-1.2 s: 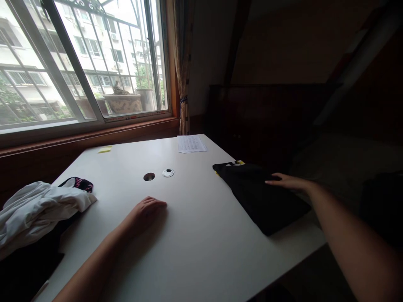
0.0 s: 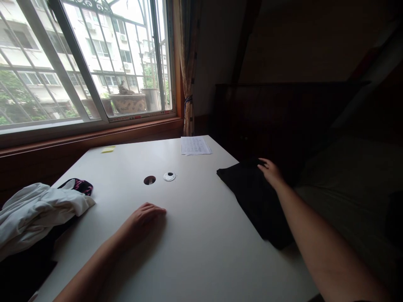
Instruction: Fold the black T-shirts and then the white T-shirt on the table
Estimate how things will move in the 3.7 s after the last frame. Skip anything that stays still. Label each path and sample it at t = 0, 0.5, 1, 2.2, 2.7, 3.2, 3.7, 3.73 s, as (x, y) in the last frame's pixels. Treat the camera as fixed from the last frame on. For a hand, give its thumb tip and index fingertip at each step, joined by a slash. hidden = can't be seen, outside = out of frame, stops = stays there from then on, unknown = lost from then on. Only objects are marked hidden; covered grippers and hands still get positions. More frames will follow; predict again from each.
right hand: (258, 165)/(259, 159) (243, 175)/(242, 170) (226, 188)/(225, 176) (239, 174)/(242, 169) (227, 176)/(227, 170) (219, 177)/(220, 169) (246, 171)/(252, 169) (246, 171)/(253, 169)

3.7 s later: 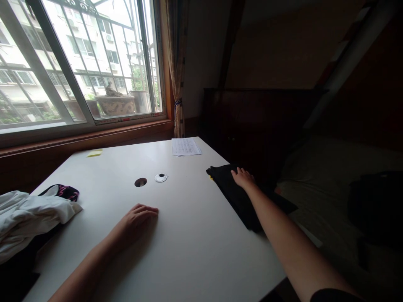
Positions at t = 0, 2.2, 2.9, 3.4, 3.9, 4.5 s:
right hand: (233, 169)/(239, 167) (219, 182)/(222, 183) (210, 183)/(215, 178) (233, 184)/(234, 177) (228, 178)/(230, 172) (220, 185)/(219, 178)

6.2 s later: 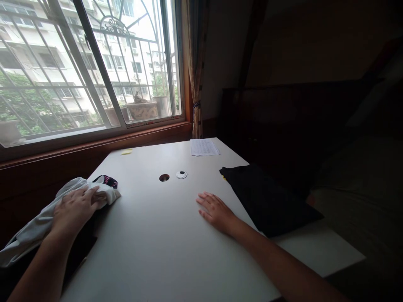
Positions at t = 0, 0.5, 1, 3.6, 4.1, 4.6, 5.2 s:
white T-shirt: hidden (61, 210) (103, 210) (215, 219) (206, 226) (190, 231) (191, 232)
right hand: (200, 211)/(196, 200) (201, 211)/(196, 201) (199, 216)/(195, 203) (269, 176)/(267, 175) (253, 173)/(249, 176) (244, 174)/(244, 184) (242, 181)/(239, 181)

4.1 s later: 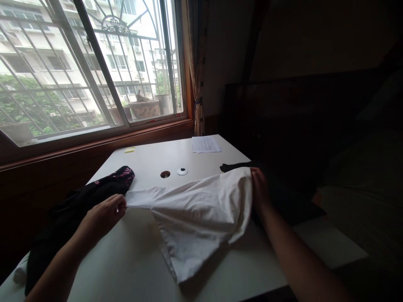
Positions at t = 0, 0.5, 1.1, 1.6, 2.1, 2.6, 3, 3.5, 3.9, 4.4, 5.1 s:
white T-shirt: (200, 220) (187, 224) (187, 225) (194, 221) (194, 231) (181, 230) (187, 239) (187, 238) (174, 235) (182, 244) (176, 246)
left hand: (124, 207)/(122, 210) (120, 229)/(124, 228) (147, 204)/(146, 206) (185, 272)/(189, 278) (159, 289)/(166, 283) unknown
right hand: (251, 169)/(248, 172) (242, 170)/(242, 180) (240, 177)/(237, 177) (208, 201)/(204, 192) (214, 200)/(210, 199) (218, 209)/(217, 208) (207, 217)/(211, 221) (207, 204)/(204, 191) (217, 193)/(216, 192) (209, 224)/(204, 218) (213, 241)/(203, 229)

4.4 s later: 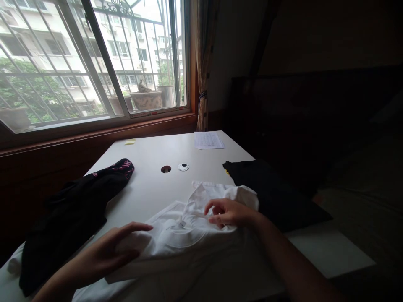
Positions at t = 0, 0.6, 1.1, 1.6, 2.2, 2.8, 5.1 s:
white T-shirt: (183, 243) (176, 246) (174, 246) (167, 245) (173, 245) (177, 250) (176, 212)
left hand: (135, 249)/(147, 229) (122, 242)/(134, 231) unknown
right hand: (211, 223)/(205, 217) (215, 243)/(204, 228) (215, 248)/(194, 215) (231, 185)/(231, 190) (204, 205)/(198, 196) (214, 219)/(203, 202) (227, 140)/(221, 137)

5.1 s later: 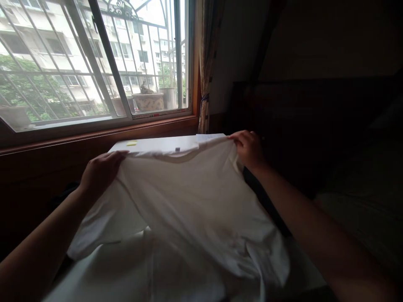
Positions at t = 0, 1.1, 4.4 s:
white T-shirt: (183, 214) (190, 223) (193, 238)
right hand: (233, 143)/(228, 140) (262, 273)/(246, 235) (269, 204)/(266, 196)

